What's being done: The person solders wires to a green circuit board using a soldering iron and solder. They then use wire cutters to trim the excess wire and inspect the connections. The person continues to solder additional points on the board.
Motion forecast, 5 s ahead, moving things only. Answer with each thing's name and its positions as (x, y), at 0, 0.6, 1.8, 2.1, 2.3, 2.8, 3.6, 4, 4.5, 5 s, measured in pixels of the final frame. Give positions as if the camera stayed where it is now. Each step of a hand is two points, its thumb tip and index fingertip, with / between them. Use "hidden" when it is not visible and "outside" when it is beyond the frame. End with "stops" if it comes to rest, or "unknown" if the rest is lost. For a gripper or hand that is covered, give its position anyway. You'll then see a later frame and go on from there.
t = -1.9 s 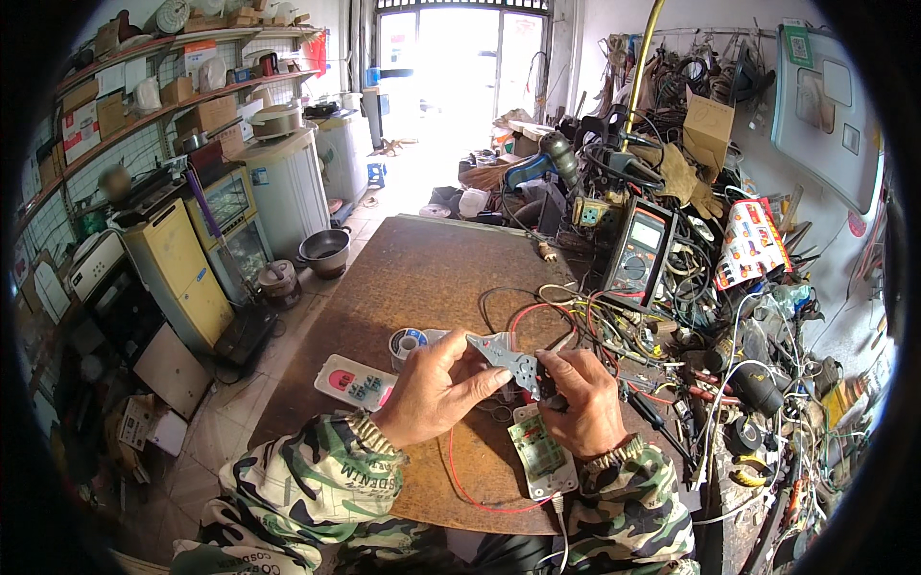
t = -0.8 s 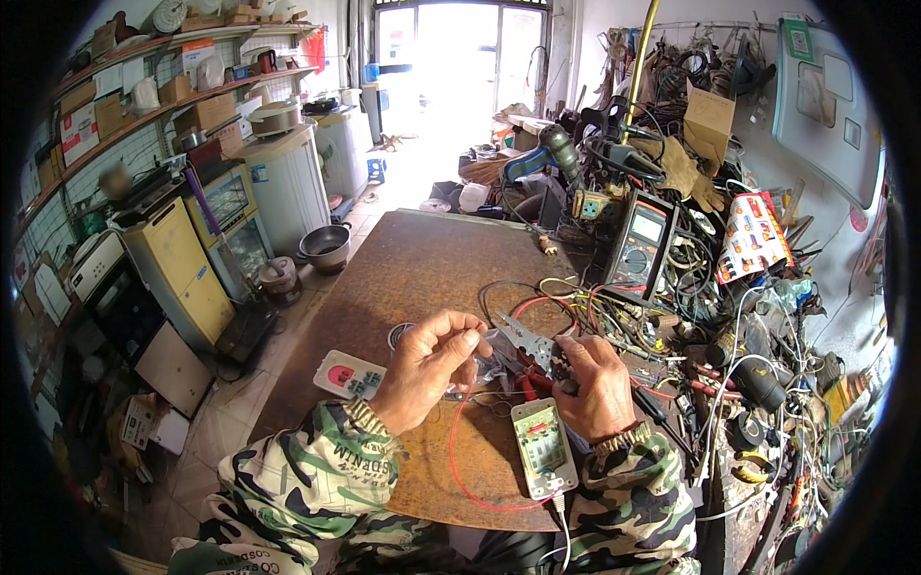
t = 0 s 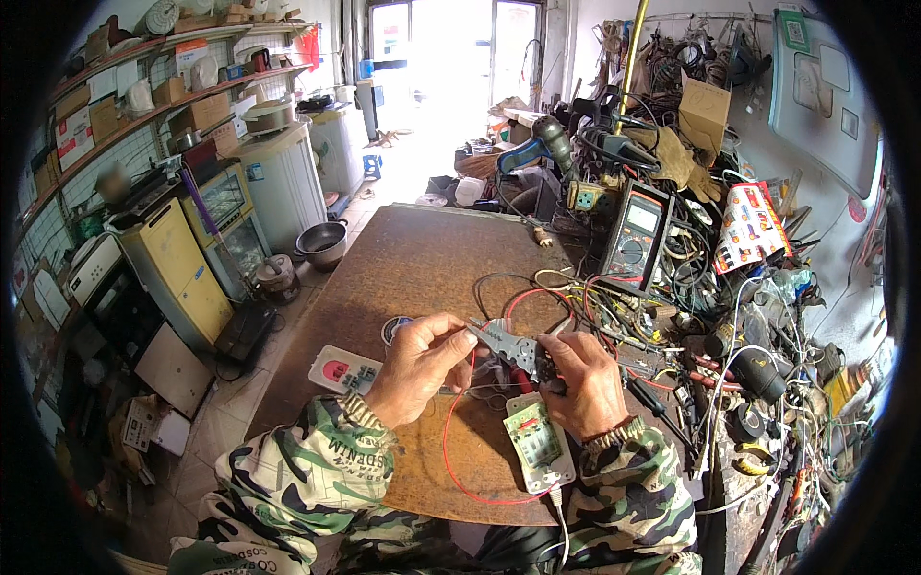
left hand: (472, 336)/(480, 340) (480, 345)/(492, 348) (480, 346)/(485, 349) (480, 347)/(485, 350) (481, 348)/(485, 353) (488, 354)/(490, 358) stops

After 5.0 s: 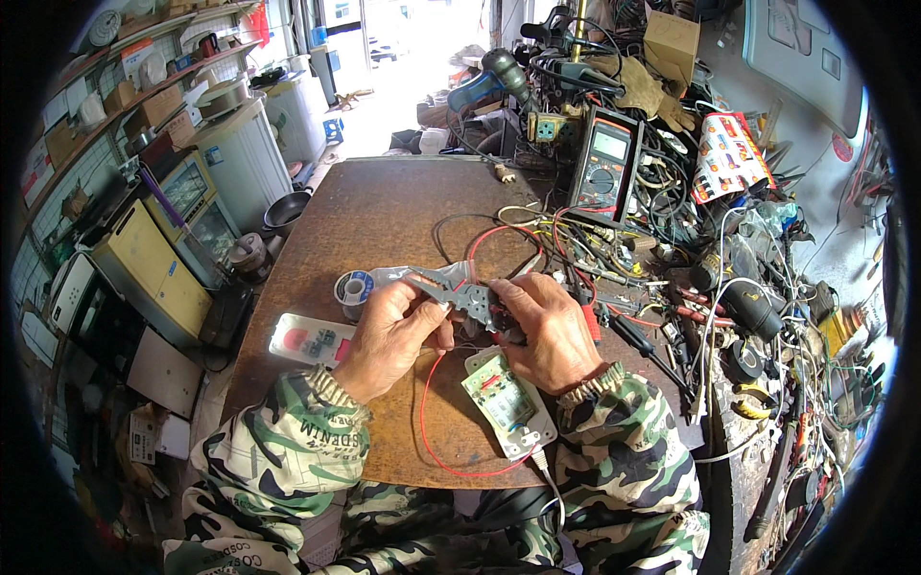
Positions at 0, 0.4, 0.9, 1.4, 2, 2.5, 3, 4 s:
metal wire stripper pliers: (485, 305) (487, 306) (487, 304) (487, 304) (484, 307) (483, 308) (483, 310) (503, 292)
thin red wire: (422, 423) (424, 424) (421, 423) (420, 424) (417, 427) (415, 429) (415, 426) (396, 421)
left hand: (444, 299)/(451, 308) (450, 301)/(455, 305) (435, 300)/(442, 296) (455, 308)/(459, 310) (449, 309)/(456, 312) (449, 310)/(454, 317) (429, 292)/(423, 257) (402, 268)/(411, 263)
right hand: (507, 333)/(498, 283) (510, 340)/(500, 284) (511, 339)/(502, 283) (508, 339)/(501, 284) (510, 338)/(498, 284) (508, 342)/(498, 285) (508, 341)/(497, 286) (516, 322)/(520, 272)

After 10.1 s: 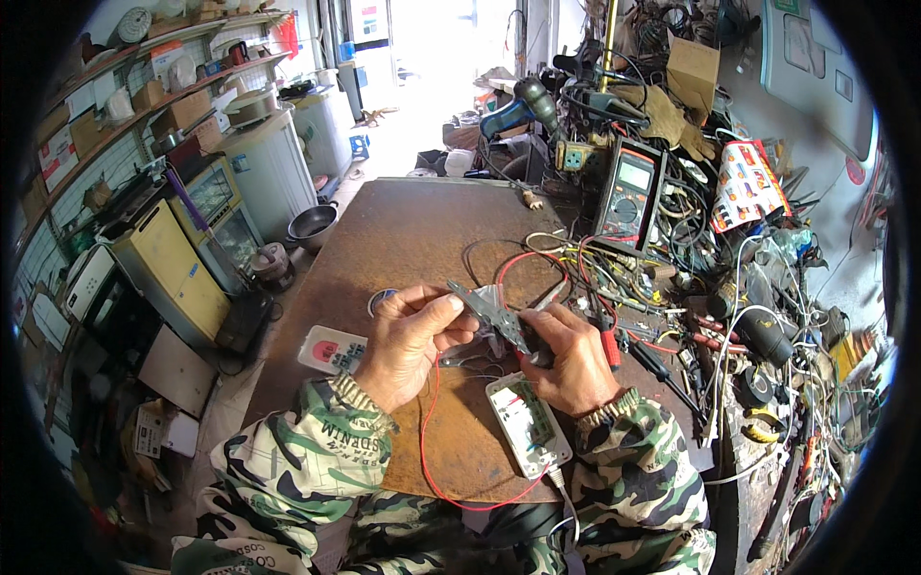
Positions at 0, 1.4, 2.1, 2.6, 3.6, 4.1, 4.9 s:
right hand: (531, 359)/(525, 315) (532, 360)/(524, 313) (530, 367)/(524, 313) (532, 364)/(525, 312) (534, 358)/(528, 312) (535, 365)/(524, 313) (527, 363)/(512, 331)

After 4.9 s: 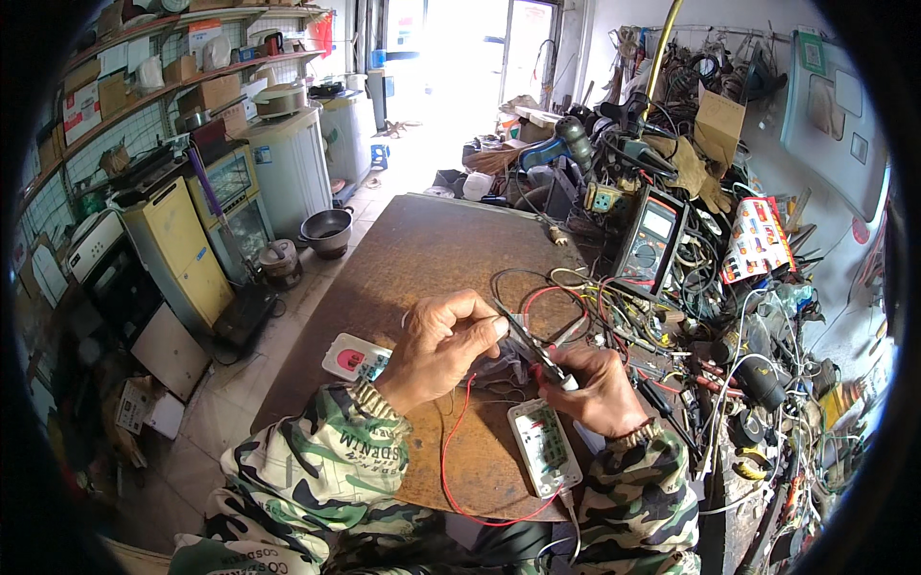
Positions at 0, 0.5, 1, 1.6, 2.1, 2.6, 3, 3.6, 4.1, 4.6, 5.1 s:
metal wire stripper pliers: (541, 355) (559, 354) (579, 347) (548, 366) (549, 366) (548, 365) (547, 364) (548, 366) (548, 366) (547, 365) (678, 307)
left hand: (501, 325)/(496, 335) (500, 333)/(491, 340) (491, 338)/(489, 335) (495, 347)/(494, 336) stops
right hand: (546, 391)/(535, 359) (564, 373)/(559, 346) (583, 377)/(587, 332) (556, 401)/(557, 341) (555, 400)/(557, 342) (555, 400)/(557, 341) (554, 401)/(557, 342) (554, 401)/(556, 348) (555, 400)/(556, 349) (556, 397)/(557, 350) (645, 338)/(647, 316)

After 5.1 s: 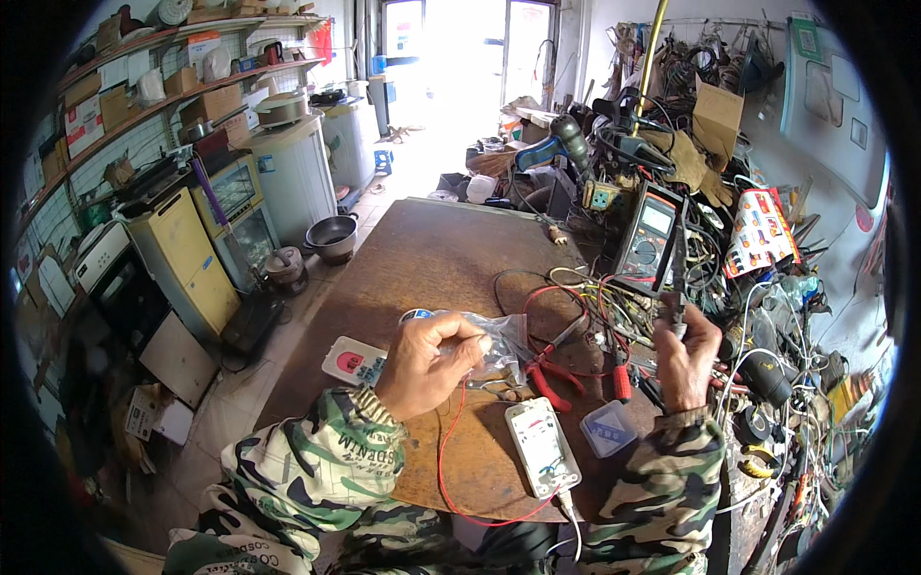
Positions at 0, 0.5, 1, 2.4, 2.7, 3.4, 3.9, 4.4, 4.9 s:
metal wire stripper pliers: (675, 302) (608, 340) stops
left hand: (489, 345)/(483, 348) (497, 356)/(501, 347) (506, 372)/(511, 355) (500, 368)/(498, 362) (496, 369)/(492, 367) (490, 360)/(482, 366) (501, 368)/(492, 374) (494, 366)/(493, 361) (512, 380)/(512, 369)
right hand: (642, 335)/(645, 313) (590, 349)/(606, 323) (525, 376)/(527, 365) (528, 379)/(528, 370) (526, 382)/(526, 372) (513, 393)/(509, 372) (513, 385)/(510, 386) (525, 379)/(525, 386) (526, 381)/(525, 382)

